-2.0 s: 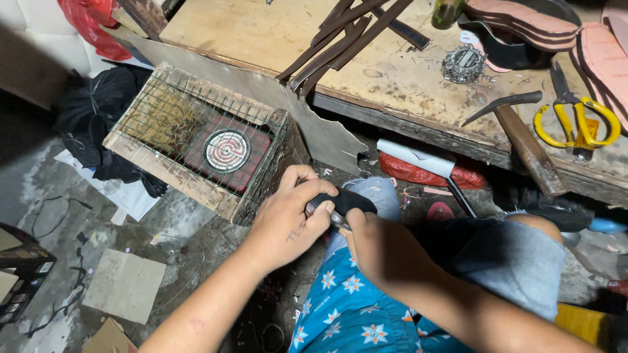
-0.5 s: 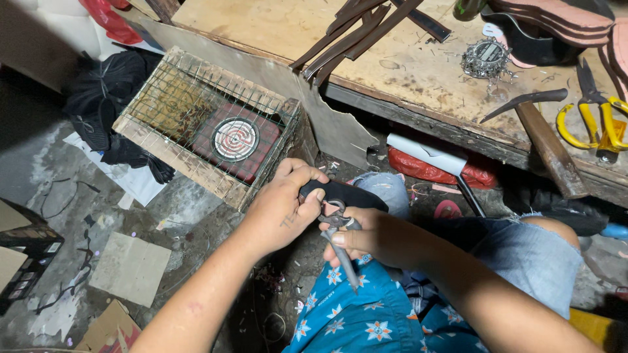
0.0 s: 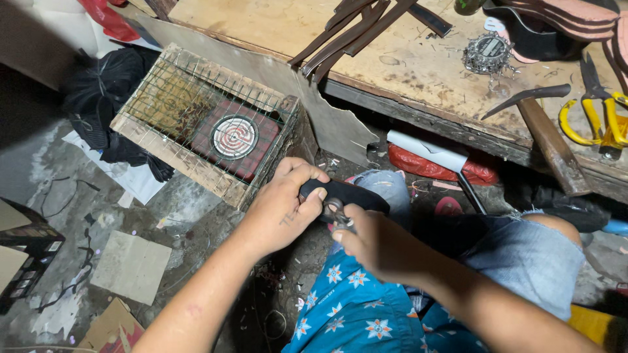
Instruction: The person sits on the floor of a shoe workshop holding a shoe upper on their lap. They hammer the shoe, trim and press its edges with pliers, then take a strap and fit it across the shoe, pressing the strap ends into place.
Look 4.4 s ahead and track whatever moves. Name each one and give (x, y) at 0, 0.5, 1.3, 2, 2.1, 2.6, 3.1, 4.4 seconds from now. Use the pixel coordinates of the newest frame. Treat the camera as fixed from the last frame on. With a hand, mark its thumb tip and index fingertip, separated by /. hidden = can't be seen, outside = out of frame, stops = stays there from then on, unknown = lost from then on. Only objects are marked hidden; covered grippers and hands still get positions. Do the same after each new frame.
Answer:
black shoe on a last: (346, 197) (344, 200) (352, 199) (437, 219) (438, 219) (437, 215) (434, 211) (398, 235)
metal pincer pliers: (341, 220) (341, 239) (410, 278) (475, 315) (475, 315) (475, 315) (475, 315) (456, 307)
wooden-handled hammer: (545, 134) (545, 134) (545, 134) (533, 126) (526, 137) (446, 225) (451, 215) (543, 130)
left hand: (323, 196)/(323, 179) (315, 205)/(315, 184) (321, 195)/(319, 175) (396, 238)/(397, 190) (395, 236)/(396, 191) (396, 232)/(397, 188) (395, 231)/(398, 187) (391, 193)/(400, 171)
right hand: (340, 231)/(345, 224) (337, 256)/(330, 237) (434, 289)/(420, 248) (519, 173)/(547, 152) (509, 194)/(523, 165) (444, 257)/(453, 246) (448, 254)/(458, 240) (454, 318)/(469, 282)

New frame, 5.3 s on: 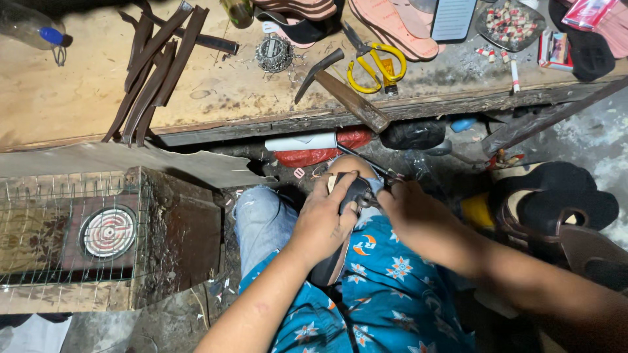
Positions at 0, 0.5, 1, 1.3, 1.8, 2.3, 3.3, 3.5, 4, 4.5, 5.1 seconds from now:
black shoe on a last: (341, 235) (336, 254) (336, 252) (335, 256) (334, 254) (327, 242) (312, 266) (310, 261) (306, 255) stops
metal pincer pliers: (371, 200) (370, 197) (370, 197) (375, 199) (376, 200) (353, 229) (339, 236) (339, 239) (318, 211) (331, 213) (331, 213)
left hand: (353, 206)/(351, 171) (354, 201)/(354, 171) (357, 196)/(361, 176) (360, 198)/(363, 180) (362, 197)/(368, 183) (336, 226)/(339, 204) (311, 232)/(311, 211) (306, 228)/(307, 206) (302, 218)/(302, 197) (292, 215)/(293, 196) (298, 219)/(298, 199)
right hand: (387, 209)/(385, 197) (388, 207)/(388, 198) (394, 207)/(394, 198) (393, 216)/(394, 206) (384, 218)/(384, 206) (376, 236)/(375, 223) (349, 260)/(341, 237) (340, 255)/(341, 237) (315, 217)/(318, 206) (324, 223)/(328, 204) (330, 217)/(329, 205)

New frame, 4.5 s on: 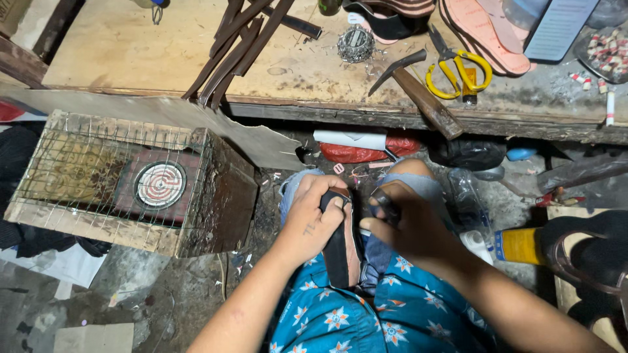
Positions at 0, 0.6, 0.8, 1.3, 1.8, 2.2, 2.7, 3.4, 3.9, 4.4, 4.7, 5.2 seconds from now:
black shoe on a last: (342, 242) (345, 243) (344, 244) (354, 257) (350, 255) (351, 257) (348, 254) (348, 257) (347, 258) (347, 256) (343, 254) (342, 210)
metal pincer pliers: (386, 208) (389, 207) (377, 232) (378, 223) (369, 226) (378, 225) (364, 229) (372, 231) (372, 230) (365, 234) (373, 260) (442, 288)
left hand: (339, 203)/(343, 186) (345, 208)/(348, 189) (341, 210)/(345, 190) (360, 222)/(364, 200) (355, 221)/(356, 202) (352, 225)/(353, 200) (351, 221)/(350, 204) (349, 224)/(343, 203) (346, 224)/(341, 202) (348, 221)/(345, 205) (341, 215)/(333, 195) (362, 217)/(327, 164)
right hand: (366, 219)/(374, 201) (375, 214)/(376, 202) (376, 239)/(370, 231) (403, 243)/(395, 230) (398, 238)/(393, 225) (385, 254)/(379, 236) (382, 240)/(388, 228) (381, 259)/(378, 240) (378, 257)/(377, 240) (379, 255)/(395, 253) (390, 279)/(386, 260) (435, 206)/(437, 164)

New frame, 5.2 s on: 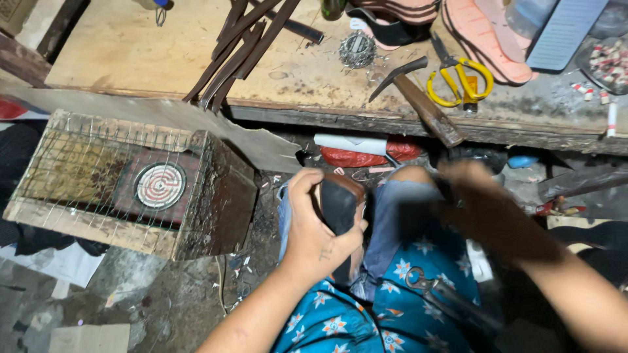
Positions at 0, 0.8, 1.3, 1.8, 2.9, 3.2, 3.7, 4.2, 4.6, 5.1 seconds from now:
black shoe on a last: (341, 216) (352, 203) (356, 204) (356, 205) (341, 200) (336, 199) (335, 201) (352, 199) (334, 208) (326, 210)
wooden-handled hammer: (422, 103) (443, 192) (439, 206) (461, 194) (432, 203) (427, 203) (420, 208) (468, 207) (433, 230) (443, 226)
left hand: (361, 223)/(326, 169) (367, 227)/(358, 181) (368, 223)/(365, 182) (367, 222)/(365, 184) (387, 219)/(373, 178) (386, 220)/(374, 181) (386, 219)/(371, 184) (369, 220)/(348, 175) (359, 225)/(334, 181) (345, 229)/(320, 182)
right hand: (434, 213)/(437, 171) (456, 221)/(459, 210) (455, 251)/(468, 239) (442, 244)/(448, 224) (453, 249)/(469, 233) (440, 250)/(457, 237) (436, 252)/(452, 241) (458, 244)/(463, 196) (432, 253)/(425, 217) (429, 250)/(424, 210)

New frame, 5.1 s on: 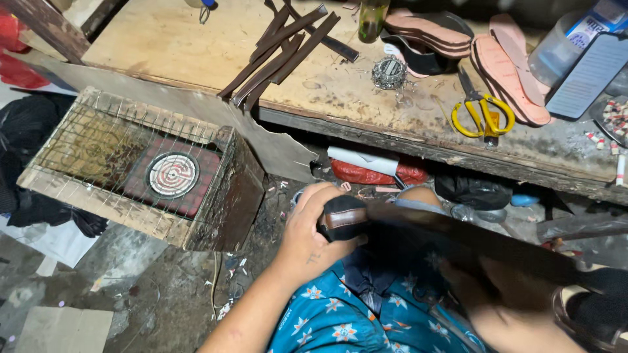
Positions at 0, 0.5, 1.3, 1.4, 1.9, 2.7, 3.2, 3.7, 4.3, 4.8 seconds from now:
black shoe on a last: (344, 219) (327, 243) (337, 235) (342, 245) (344, 260) (336, 233) (331, 232) (317, 273) (319, 193) (316, 194)
wooden-handled hammer: (466, 245) (406, 227) (441, 260) (454, 266) (447, 256) (405, 244) (400, 224) (364, 327) (452, 207) (423, 209)
left hand: (359, 240)/(342, 191) (297, 174)/(324, 181) (322, 174)/(357, 190) (330, 185)/(365, 199) (338, 202)/(370, 210) (348, 226)/(347, 212) (319, 208)/(331, 201) (303, 239)/(338, 258) (293, 173)/(322, 168) (290, 173)/(317, 173)
right hand: (438, 271)/(436, 232) (408, 261)/(414, 237) (415, 273)/(415, 250) (422, 276)/(424, 247) (408, 268)/(408, 246) (362, 247)/(366, 229) (352, 254)/(351, 228) (351, 314)/(327, 291) (422, 214)/(425, 174) (403, 235)/(402, 218)

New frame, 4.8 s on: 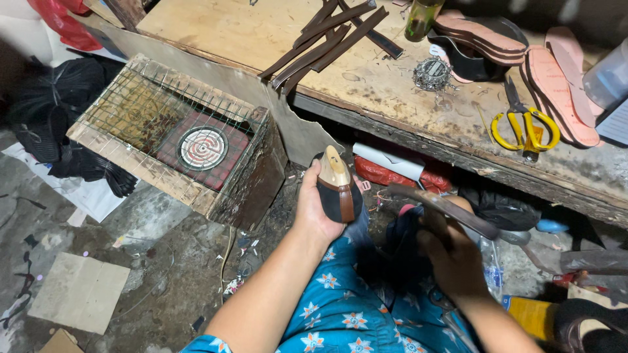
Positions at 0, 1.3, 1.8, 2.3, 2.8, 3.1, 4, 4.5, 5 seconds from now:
black shoe on a last: (338, 186) (346, 203) (351, 202) (379, 256) (392, 253) (406, 255) (330, 188) (309, 180) (313, 179)
metal pincer pliers: (451, 319) (451, 319) (451, 319) (451, 319) (451, 319) (451, 319) (453, 303) (453, 298) hidden
wooden-handled hammer: (446, 216) (481, 133) (489, 144) stops
left hand: (316, 162)/(342, 165) (321, 184)/(352, 174) (328, 184)/(355, 173) (376, 210)/(405, 217) (382, 207)/(397, 195) (394, 224)/(411, 209) (311, 161)/(335, 162) (276, 166)/(308, 155) (285, 168)/(311, 160)
right hand: (420, 239)/(421, 223) (481, 156)/(499, 138) (399, 214)/(396, 195) (397, 237)/(390, 212) (414, 223)/(402, 216) (417, 215)/(412, 220) (441, 233)/(443, 232) (463, 275)/(463, 281) unknown

